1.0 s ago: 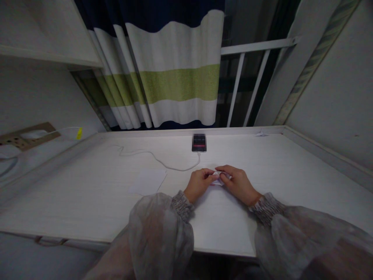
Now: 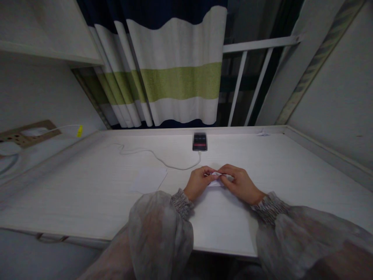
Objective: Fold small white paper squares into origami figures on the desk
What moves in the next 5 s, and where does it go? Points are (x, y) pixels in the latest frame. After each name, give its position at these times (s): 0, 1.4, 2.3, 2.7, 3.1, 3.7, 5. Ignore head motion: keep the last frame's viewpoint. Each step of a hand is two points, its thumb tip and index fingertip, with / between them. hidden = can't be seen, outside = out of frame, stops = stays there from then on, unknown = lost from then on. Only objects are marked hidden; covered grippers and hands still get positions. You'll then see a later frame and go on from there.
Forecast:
right hand: (221, 176)/(214, 177) (222, 171)/(215, 171) (220, 170)/(215, 172) (221, 170)/(214, 173) (225, 165)/(217, 168) (221, 170)/(218, 173) (219, 170)/(219, 170)

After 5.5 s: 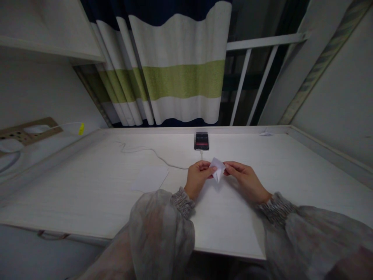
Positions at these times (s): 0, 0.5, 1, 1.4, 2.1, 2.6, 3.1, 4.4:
partly folded white origami paper: (218, 169) (217, 170) (220, 171) (220, 171) (220, 172) (221, 177) (220, 178) (222, 182)
left hand: (219, 168)/(214, 166) (221, 169)/(215, 168) (223, 171)/(217, 168) (222, 170)/(217, 167) (225, 172)/(220, 169) (227, 176)/(224, 176) (224, 177)/(223, 176) (228, 184)/(225, 183)

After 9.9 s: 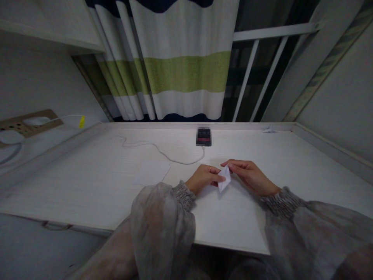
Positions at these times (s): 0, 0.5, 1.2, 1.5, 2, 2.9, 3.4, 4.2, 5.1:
partly folded white origami paper: (224, 178) (224, 178) (223, 176) (223, 176) (223, 177) (218, 167) (216, 164) stops
left hand: (228, 181)/(227, 180) (227, 181)/(227, 180) (228, 177)/(226, 178) (228, 176)/(225, 177) (228, 176)/(224, 179) (223, 165)/(222, 166) (219, 162)/(219, 162) (219, 162)/(218, 163) (212, 158)/(201, 154)
right hand: (228, 166)/(222, 167) (227, 164)/(222, 168) (226, 163)/(221, 168) (224, 165)/(223, 170) (223, 166)/(224, 171) (224, 162)/(224, 167) (217, 170)/(218, 181) (214, 170)/(218, 179) (215, 173)/(221, 180)

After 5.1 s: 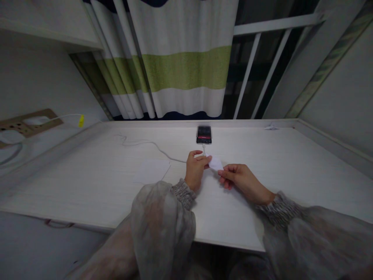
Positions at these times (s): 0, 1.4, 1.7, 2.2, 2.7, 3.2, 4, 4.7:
partly folded white origami paper: (216, 164) (223, 180) stops
left hand: (212, 157)/(201, 152) (213, 186)/(226, 181) (214, 184)/(226, 180) (214, 188)/(226, 182) (207, 185)/(222, 182) (203, 187)/(216, 181) (203, 190)/(211, 182) (204, 191)/(211, 181)
right hand: (215, 172)/(221, 178) (230, 176)/(238, 181) (235, 180)/(222, 179) (234, 196)/(220, 178) (243, 188)/(227, 177) (243, 188)/(228, 176) (245, 186)/(234, 179) (236, 188)/(224, 177)

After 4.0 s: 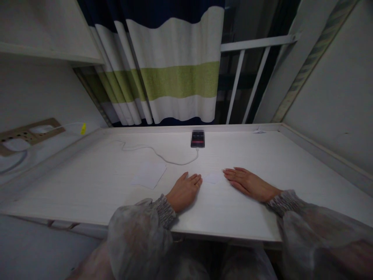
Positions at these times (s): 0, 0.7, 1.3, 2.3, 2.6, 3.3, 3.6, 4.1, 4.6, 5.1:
left hand: (195, 188)/(202, 181) (195, 188)/(202, 180) (196, 184)/(200, 185) (213, 177)/(213, 177) (212, 178)/(214, 177) (214, 178)/(215, 177) (213, 178)/(214, 178) (213, 178)/(214, 178) stops
right hand: (230, 183)/(221, 177) (223, 185)/(213, 176) (227, 182)/(220, 177) (217, 181)/(214, 179) (216, 183)/(215, 180) (216, 181)/(215, 181) (216, 182)/(215, 183) (218, 182)/(216, 183) (217, 179)/(215, 181) (217, 176)/(215, 179)

